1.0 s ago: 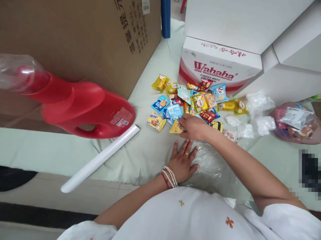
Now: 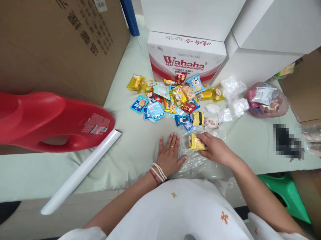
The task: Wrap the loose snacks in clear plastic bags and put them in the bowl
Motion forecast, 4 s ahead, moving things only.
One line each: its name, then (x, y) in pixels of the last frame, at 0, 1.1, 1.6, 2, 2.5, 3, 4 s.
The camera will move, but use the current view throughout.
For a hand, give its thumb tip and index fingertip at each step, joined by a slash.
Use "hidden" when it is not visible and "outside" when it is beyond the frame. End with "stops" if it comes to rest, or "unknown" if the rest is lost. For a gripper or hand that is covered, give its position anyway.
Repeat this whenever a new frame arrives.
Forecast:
clear plastic wrap sheet: (201, 159) (201, 159) (207, 162) (207, 170) (199, 150) (193, 147) (188, 150)
yellow cookie packet: (197, 141) (188, 143) (196, 146) (196, 146) (196, 146) (196, 146) (193, 147)
left hand: (186, 155)/(180, 138) (181, 154)/(171, 140) (181, 174)/(184, 160) (178, 178)/(196, 173) (176, 152)/(171, 156) (165, 145)/(164, 139) (171, 139)/(175, 138)
right hand: (202, 149)/(196, 136) (193, 148)/(187, 138) (211, 172)/(205, 168) (218, 170)/(211, 167) (218, 149)/(211, 146) (198, 128)/(193, 121) (198, 152)/(188, 152)

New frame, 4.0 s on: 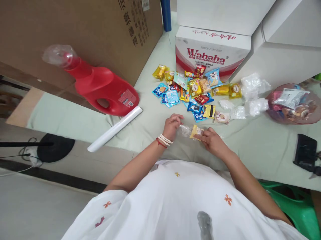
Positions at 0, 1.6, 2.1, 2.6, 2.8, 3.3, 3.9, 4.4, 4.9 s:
clear plastic wrap sheet: (192, 132) (210, 133) (255, 116) (305, 97) stops
yellow cookie packet: (197, 133) (209, 133) (253, 116) (306, 97) stops
clear plastic wrap sheet: (238, 113) (238, 113) (238, 113) (238, 113) (238, 113) (220, 128) (202, 141) (200, 134) (200, 138)
left hand: (179, 122)/(183, 123) (206, 142)/(210, 133) (168, 141)/(166, 135) (157, 145)/(155, 140) (160, 142)/(159, 137) (186, 136)/(185, 137) (204, 139)/(202, 141) (201, 136)/(197, 140) (181, 122)/(179, 126)
right hand: (201, 139)/(192, 137) (206, 135)/(203, 130) unknown

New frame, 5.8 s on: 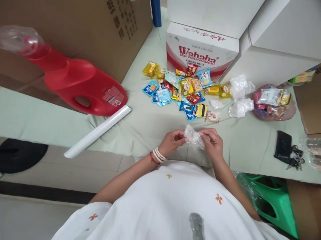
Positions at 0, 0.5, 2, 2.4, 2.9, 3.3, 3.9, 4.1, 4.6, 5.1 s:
clear plastic wrap sheet: (194, 137) (187, 141) (180, 126) (179, 133) (176, 127) (178, 129) (173, 135) (178, 130) (182, 134) (189, 128)
left hand: (189, 139)/(184, 139) (180, 139)/(176, 128) (165, 114)/(172, 121) (170, 119)/(171, 122) (177, 127)/(177, 133) (178, 127)/(181, 131) (166, 123)/(172, 127) (171, 124)/(177, 126) (163, 124)/(166, 128) (176, 135)/(179, 135)
right hand: (200, 133)/(199, 133) (199, 134)/(200, 136) (185, 133)/(186, 135) (190, 135)/(192, 138) (185, 131)/(185, 134) (183, 134)/(182, 138) (205, 129)/(204, 133) (192, 131)/(191, 132) (204, 131)/(207, 135) (199, 131)/(203, 133)

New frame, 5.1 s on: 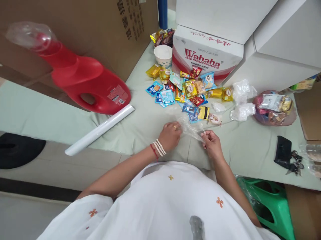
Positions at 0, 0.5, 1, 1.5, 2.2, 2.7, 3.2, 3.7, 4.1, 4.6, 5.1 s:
clear plastic wrap sheet: (191, 129) (192, 132) (193, 132) (190, 137) (193, 141) (192, 139) (184, 140) stops
light blue snack packet: (168, 97) (168, 97) (168, 97) (168, 97) (168, 97) (168, 97) (163, 95) (158, 99) (156, 107) (169, 114) (185, 123)
blue cracker packet: (154, 89) (154, 89) (154, 89) (154, 89) (154, 89) (154, 89) (154, 89) (154, 89) (154, 89) (151, 91) (179, 123)
left hand: (179, 136)/(182, 136) (177, 137)/(181, 133) (178, 140)/(179, 143) (166, 139)/(170, 138) (174, 137)/(176, 127) (174, 144)/(173, 128) (174, 143)/(173, 129) stops
right hand: (202, 133)/(206, 136) (208, 135)/(211, 138) (209, 133)/(213, 136) (208, 137)/(212, 137) (217, 144)/(216, 142) (220, 127)/(222, 128) (162, 99)/(169, 94) (160, 100)/(162, 95) (157, 105)/(157, 102) (152, 89)/(148, 86) (185, 122)/(178, 114)

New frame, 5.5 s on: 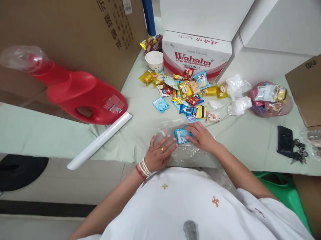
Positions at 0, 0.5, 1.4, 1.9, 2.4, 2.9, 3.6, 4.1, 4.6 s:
clear plastic wrap sheet: (183, 141) (184, 137) (184, 133) (178, 134) (178, 136) (188, 138) (177, 133) (183, 131) (219, 121)
light blue snack packet: (183, 136) (184, 135) (184, 133) (179, 134) (179, 136) (187, 138) (177, 133) (183, 131) (219, 121)
left hand: (168, 153)/(177, 145) (169, 144)/(171, 144) (176, 126)/(166, 109) (167, 131)/(167, 132) (168, 137)/(165, 137) (183, 136)/(185, 134) (178, 147)/(184, 143) (178, 135)/(178, 133) (151, 146)/(149, 146)
right hand: (187, 141)/(183, 131) (202, 139)/(199, 142) (189, 120)/(187, 119) (186, 144)/(181, 144) (186, 146)/(180, 146) (196, 139)/(196, 133) (181, 133)/(180, 135) (182, 140)/(178, 132) unknown

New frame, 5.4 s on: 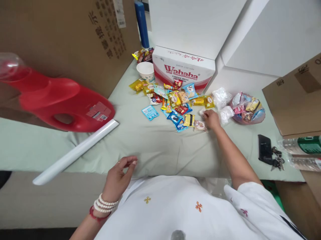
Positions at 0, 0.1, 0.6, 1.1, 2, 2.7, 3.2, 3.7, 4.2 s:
clear plastic wrap sheet: (203, 112) (202, 114) (179, 144) (176, 138) (173, 144) (180, 149) (174, 147) (175, 151) (181, 146)
left hand: (137, 161)/(137, 159) (139, 159)/(140, 158) (179, 143)/(178, 145) (167, 143)/(164, 146) (173, 148)/(170, 150) (173, 156)/(169, 158) (172, 149)/(170, 155) (175, 154)/(170, 153) (168, 144)/(166, 146)
right hand: (202, 114)/(202, 115) (202, 116)/(200, 116) (182, 144)/(181, 145) (186, 141)/(188, 144) (175, 142)/(176, 145) (183, 137)/(187, 138) (174, 156)/(174, 155) (177, 148)/(180, 151) (186, 148)/(184, 143)

